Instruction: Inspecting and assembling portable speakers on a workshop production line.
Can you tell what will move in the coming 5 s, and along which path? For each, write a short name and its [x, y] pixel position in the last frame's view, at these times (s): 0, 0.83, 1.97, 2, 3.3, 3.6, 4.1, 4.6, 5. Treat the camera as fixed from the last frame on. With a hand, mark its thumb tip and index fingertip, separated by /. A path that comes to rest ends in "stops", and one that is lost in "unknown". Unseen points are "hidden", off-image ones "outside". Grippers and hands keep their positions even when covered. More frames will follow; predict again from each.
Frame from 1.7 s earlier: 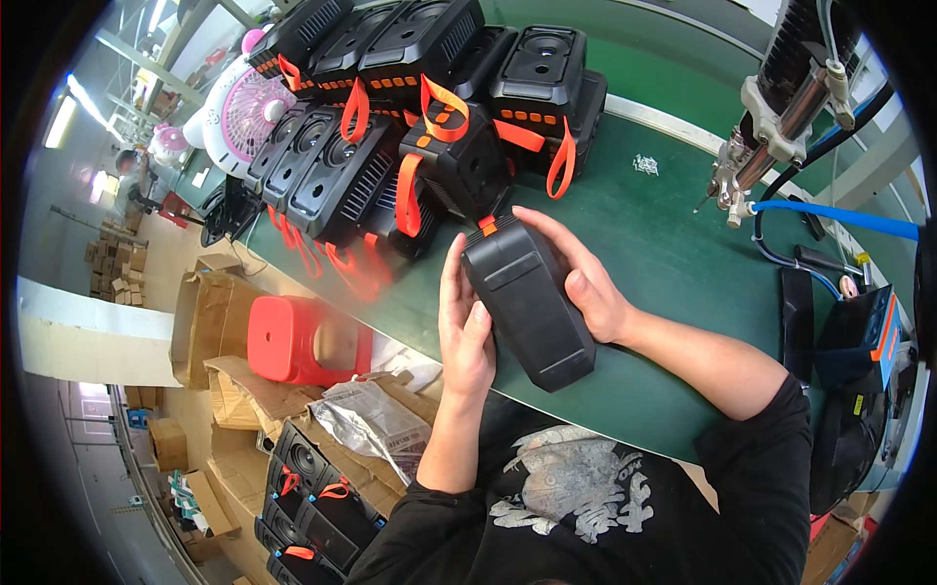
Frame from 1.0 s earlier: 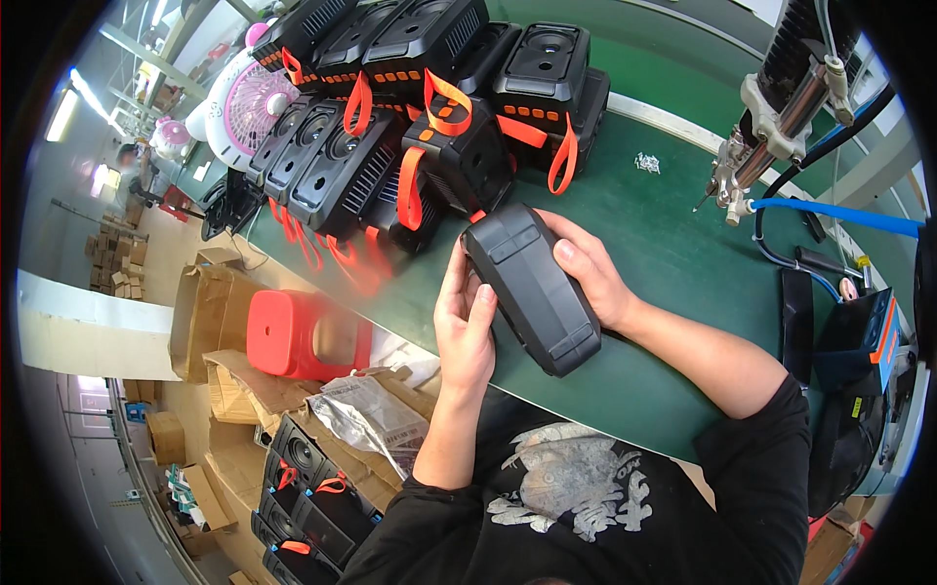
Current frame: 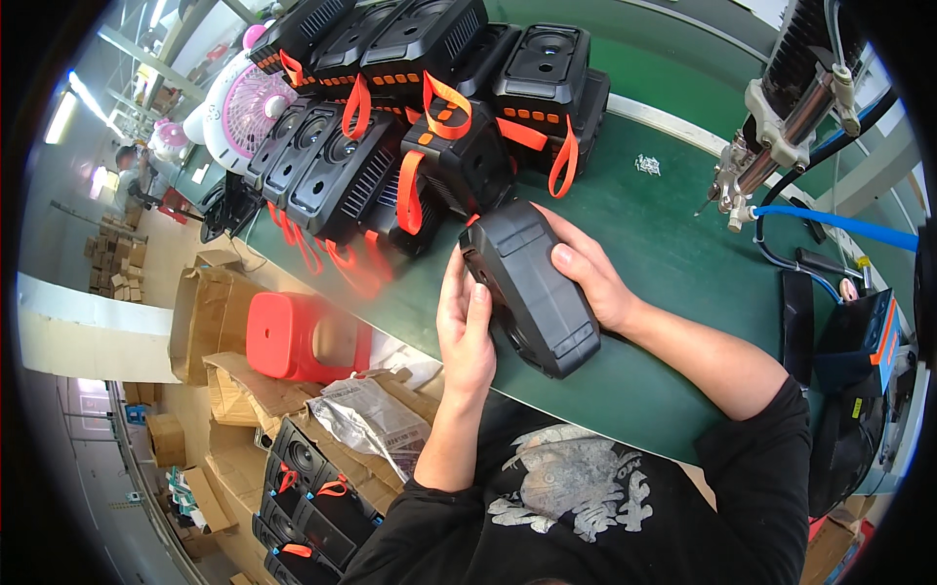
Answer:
left hand: [483, 284]/[463, 244] [486, 286]/[467, 242] [502, 293]/[467, 240] [502, 293]/[466, 240] [482, 283]/[470, 241] [484, 284]/[470, 241] [503, 301]/[468, 238] stops
right hand: [553, 249]/[521, 207] [569, 216]/[532, 209] stops

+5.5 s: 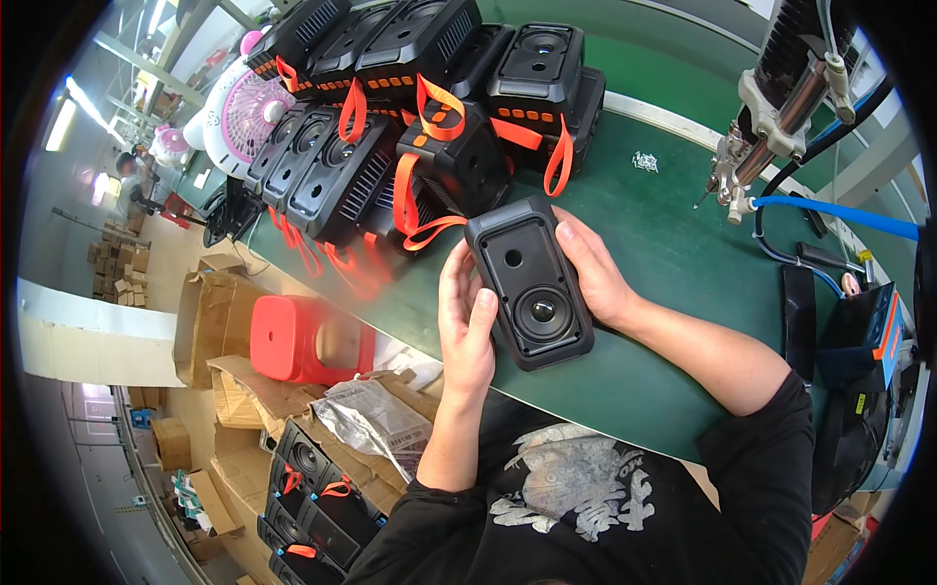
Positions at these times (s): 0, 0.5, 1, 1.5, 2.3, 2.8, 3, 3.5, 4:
black portable speaker with orange strap: [529, 282] [531, 284] [532, 279] [531, 280] [531, 281] [525, 283] [524, 284] [523, 281] [545, 294]
left hand: [489, 287]/[467, 241] [484, 285]/[467, 242] [503, 294]/[469, 234] [486, 282]/[467, 235] [487, 295]/[459, 245] [478, 306]/[440, 252] [471, 309]/[437, 260] [480, 308]/[455, 259] [487, 309]/[490, 264]
right hand: [561, 221]/[522, 211] [562, 226]/[522, 209] [566, 217]/[527, 210] [567, 216]/[527, 210] [570, 219]/[524, 209] [570, 214]/[524, 210] [569, 212]/[523, 214] [573, 212]/[528, 240] [580, 207]/[525, 228]

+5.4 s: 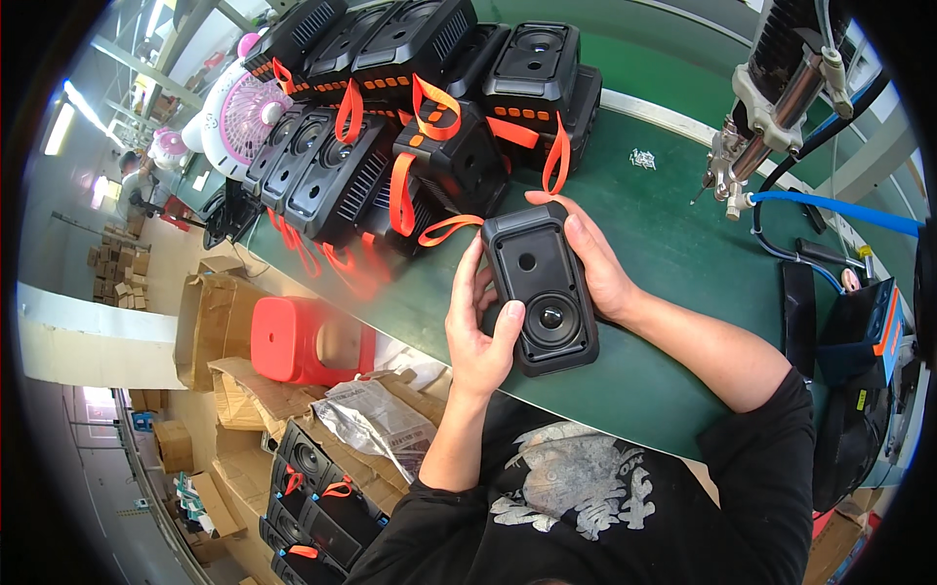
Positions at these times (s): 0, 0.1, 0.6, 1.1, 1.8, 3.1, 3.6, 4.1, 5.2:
black portable speaker with orange strap: [540, 288] [541, 289] [530, 288] [517, 295] [534, 289] [522, 283] [520, 268] [529, 258] [487, 287]
left hand: [523, 302]/[472, 237] [528, 307]/[473, 236] [512, 302]/[465, 237] [479, 294]/[471, 230] [452, 296]/[496, 233] [507, 316]/[493, 239] [521, 319]/[487, 248] [530, 316]/[455, 244] [506, 335]/[408, 274]
right hand: [568, 213]/[532, 201] [568, 214]/[532, 200] [566, 217]/[534, 194] [561, 418]/[495, 323] [545, 346]/[531, 266] [545, 363]/[535, 326] [579, 328]/[579, 185] [568, 277]/[577, 175] [531, 337]/[530, 269]

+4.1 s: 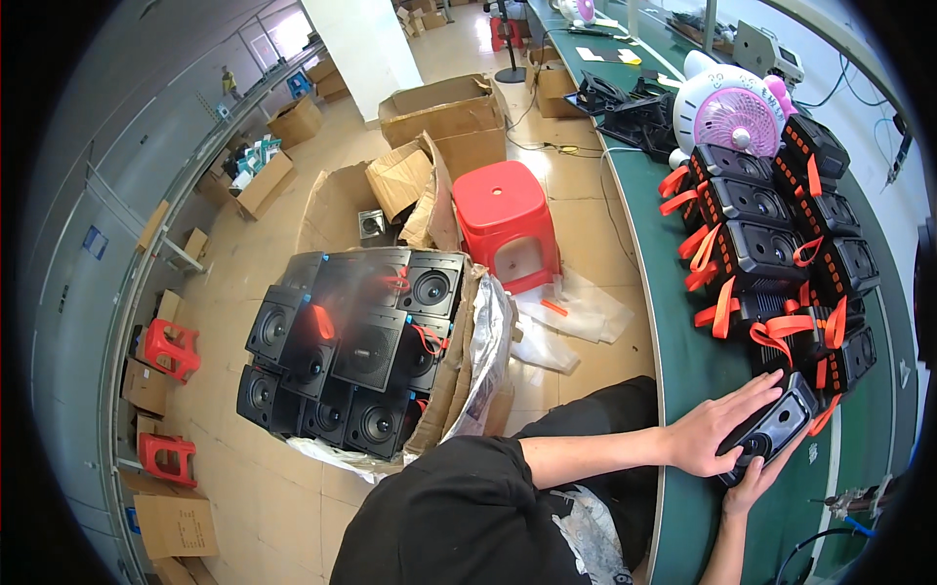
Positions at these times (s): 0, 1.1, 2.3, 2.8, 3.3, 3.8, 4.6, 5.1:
black portable speaker with orange strap: [766, 429] [753, 418] [764, 430] [758, 446] stops
left hand: [730, 451]/[778, 385] [735, 449]/[742, 358] [723, 458]/[743, 387] [718, 466]/[747, 395] [706, 415]/[713, 384] [710, 422]/[709, 388] [710, 433]/[712, 395] [713, 412]/[713, 395]
right hand: [765, 459]/[806, 423] [721, 461]/[779, 439] [733, 464]/[795, 449] [743, 487]/[787, 418] [741, 483]/[784, 420] stops

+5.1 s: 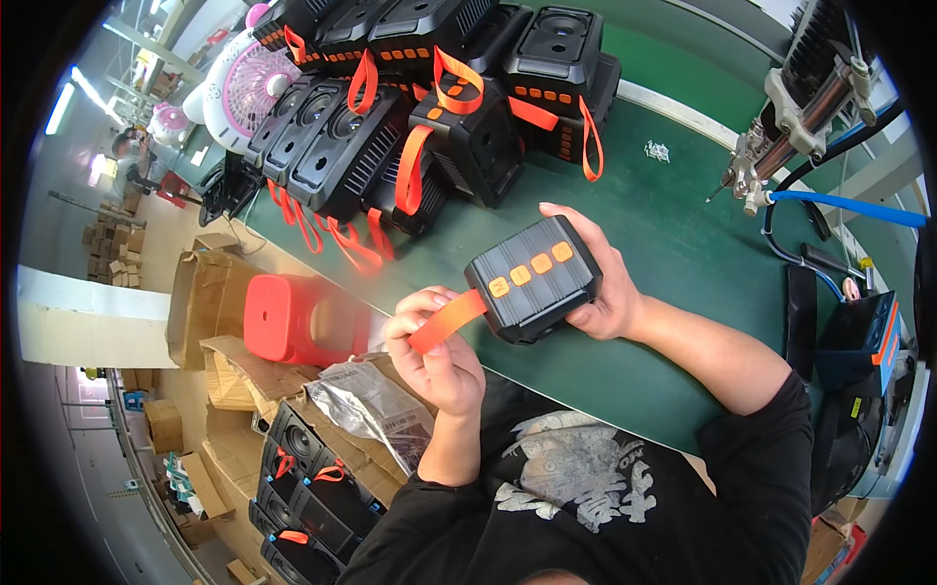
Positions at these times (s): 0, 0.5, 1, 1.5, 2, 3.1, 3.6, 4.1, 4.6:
left hand: [435, 344]/[424, 326] [452, 335]/[439, 313] [478, 313]/[466, 287] [457, 310]/[445, 294] [422, 290]/[417, 281] [463, 297]/[445, 279] [480, 298]/[463, 274] [493, 299]/[463, 262] [491, 297]/[468, 261]

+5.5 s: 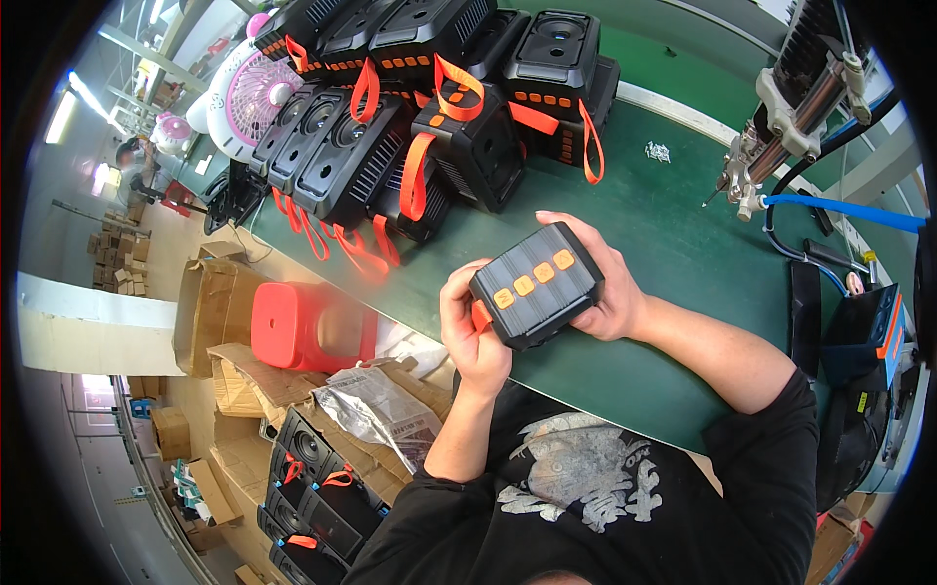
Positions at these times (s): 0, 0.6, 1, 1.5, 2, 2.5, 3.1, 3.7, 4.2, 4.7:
black portable speaker with orange strap: [536, 285] [532, 288] [521, 296] [511, 302] [507, 319] [510, 288] [520, 298] [511, 294] [519, 299] [499, 297]
left hand: [501, 302]/[471, 269] [496, 305]/[469, 268] [495, 309]/[466, 278] [496, 313]/[459, 281] [484, 310]/[467, 286] [484, 292]/[462, 258] [492, 272]/[485, 240] [491, 287]/[485, 255] [499, 290]/[496, 256] [481, 294]/[470, 255]
right hand: [566, 335]/[548, 212] [567, 340]/[544, 216] [579, 348]/[534, 226] [592, 323]/[527, 234] [580, 280]/[525, 251] [567, 251]/[534, 253] [573, 256]/[547, 260] [560, 243]/[540, 257] [557, 229]/[535, 250] [550, 238]/[534, 257]

